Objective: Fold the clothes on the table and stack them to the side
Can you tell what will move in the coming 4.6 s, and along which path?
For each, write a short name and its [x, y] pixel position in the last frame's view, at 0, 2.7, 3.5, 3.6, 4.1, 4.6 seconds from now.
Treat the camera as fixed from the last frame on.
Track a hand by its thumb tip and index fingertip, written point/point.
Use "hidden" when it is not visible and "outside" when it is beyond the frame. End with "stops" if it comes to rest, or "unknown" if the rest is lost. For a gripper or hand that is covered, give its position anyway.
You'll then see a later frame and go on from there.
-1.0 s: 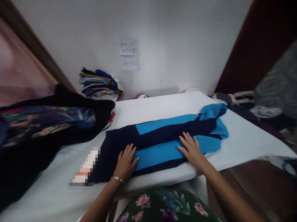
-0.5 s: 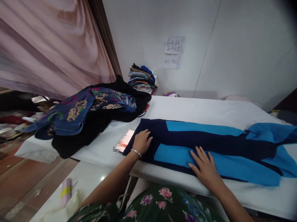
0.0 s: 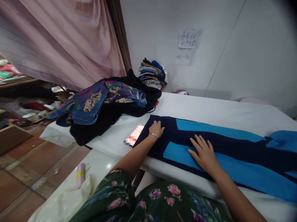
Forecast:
blue and navy hooded jacket: [216, 148] [224, 139] [219, 151] [223, 151] [220, 148] [220, 146]
right hand: [190, 151]/[190, 140] [277, 150]/[272, 140] [234, 161]/[225, 150] [235, 163]/[226, 151] [249, 167]/[251, 156] [240, 151]/[244, 139]

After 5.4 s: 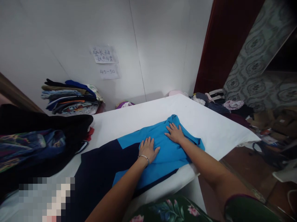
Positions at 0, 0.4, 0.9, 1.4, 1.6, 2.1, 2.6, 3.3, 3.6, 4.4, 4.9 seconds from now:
blue and navy hooded jacket: [142, 153] [141, 153] [144, 152] [144, 156] [144, 157] [144, 157] [144, 157] [145, 159] [146, 158] [146, 158] [146, 156]
left hand: [158, 146]/[153, 138] [159, 148]/[153, 139] [159, 149]/[154, 140] [160, 149]/[155, 141] [161, 150]/[155, 141] [150, 154]/[148, 145] [155, 155]/[154, 145] [168, 170]/[165, 155] [165, 160]/[164, 160] [166, 164]/[165, 161] [156, 164]/[163, 157]
right hand: [164, 132]/[165, 125] [171, 118]/[171, 113] [173, 116]/[174, 117] [170, 116]/[171, 113] [166, 127]/[165, 123] [177, 128]/[177, 123] [209, 148]/[207, 141] [197, 143]/[195, 136] [197, 136]/[195, 134] [197, 147]/[194, 138] [194, 145]/[192, 144]

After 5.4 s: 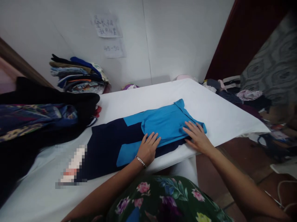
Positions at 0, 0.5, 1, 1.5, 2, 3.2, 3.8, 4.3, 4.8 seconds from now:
blue and navy hooded jacket: [146, 133] [150, 134] [149, 134] [144, 133] [144, 133] [169, 128] [170, 129] [167, 130] [167, 130]
left hand: [154, 148]/[161, 138] [120, 157]/[129, 144] [113, 162]/[124, 147] [130, 148]/[129, 136] [147, 144]/[146, 132] [151, 133]/[150, 126] [123, 120]/[122, 121] [127, 115]/[127, 115] [133, 118]/[130, 119]
right hand: [187, 138]/[182, 129] [182, 140]/[173, 132] [181, 142]/[171, 134] [165, 140]/[161, 129] [184, 118]/[184, 113] [203, 110]/[206, 106] [165, 124]/[163, 118] [164, 110]/[161, 107] [162, 110]/[161, 109]

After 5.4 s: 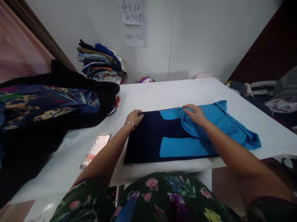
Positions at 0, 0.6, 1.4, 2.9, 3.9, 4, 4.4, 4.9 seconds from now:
blue and navy hooded jacket: [186, 131] [189, 132] [188, 134] [186, 131] [178, 132] stops
left hand: [143, 115]/[142, 113] [144, 155]/[145, 149] [138, 150]/[143, 145] [137, 118]/[130, 118] [137, 126]/[129, 125] [137, 125]/[129, 125] [137, 126]/[130, 126] [174, 130]/[174, 120]
right hand: [184, 110]/[181, 107] [186, 154]/[181, 150] [190, 156]/[184, 147] [184, 128]/[184, 120] [183, 125]/[180, 118] [179, 130]/[178, 122] [178, 131]/[178, 120] [177, 134]/[178, 122]

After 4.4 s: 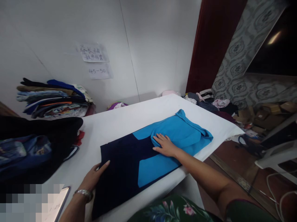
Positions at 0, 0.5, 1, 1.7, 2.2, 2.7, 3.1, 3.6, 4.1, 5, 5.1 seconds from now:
blue and navy hooded jacket: [157, 149] [154, 149] [153, 147] [154, 144] [153, 145] [152, 146] [155, 146] [155, 146] [155, 146] [157, 147] [157, 148]
left hand: [109, 160]/[102, 163] [149, 149]/[148, 139] [156, 143]/[155, 138] [145, 148]/[151, 140] [142, 148]/[147, 141] [141, 146]/[146, 140] [145, 142]/[147, 135] unknown
right hand: [154, 149]/[153, 138] [154, 153]/[153, 140] [158, 156]/[154, 147] [172, 118]/[173, 115] [172, 116]/[173, 114] [189, 138]/[187, 129] [174, 134]/[171, 124] [165, 138]/[163, 130] [172, 128]/[173, 122] [187, 164]/[181, 155] [186, 163]/[180, 157]

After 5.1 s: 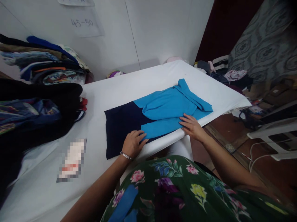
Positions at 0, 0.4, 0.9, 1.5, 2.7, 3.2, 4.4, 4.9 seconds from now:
blue and navy hooded jacket: [156, 115] [156, 114] [161, 114] hidden [161, 115] [150, 120] hidden [181, 105]
left hand: [147, 139]/[147, 135] [141, 141]/[146, 136] [110, 135]/[106, 131] unknown
right hand: [182, 127]/[178, 123] [182, 127]/[177, 125] [172, 122]/[166, 116] [153, 115]/[153, 108] [153, 115]/[152, 108] [142, 117]/[142, 107] unknown

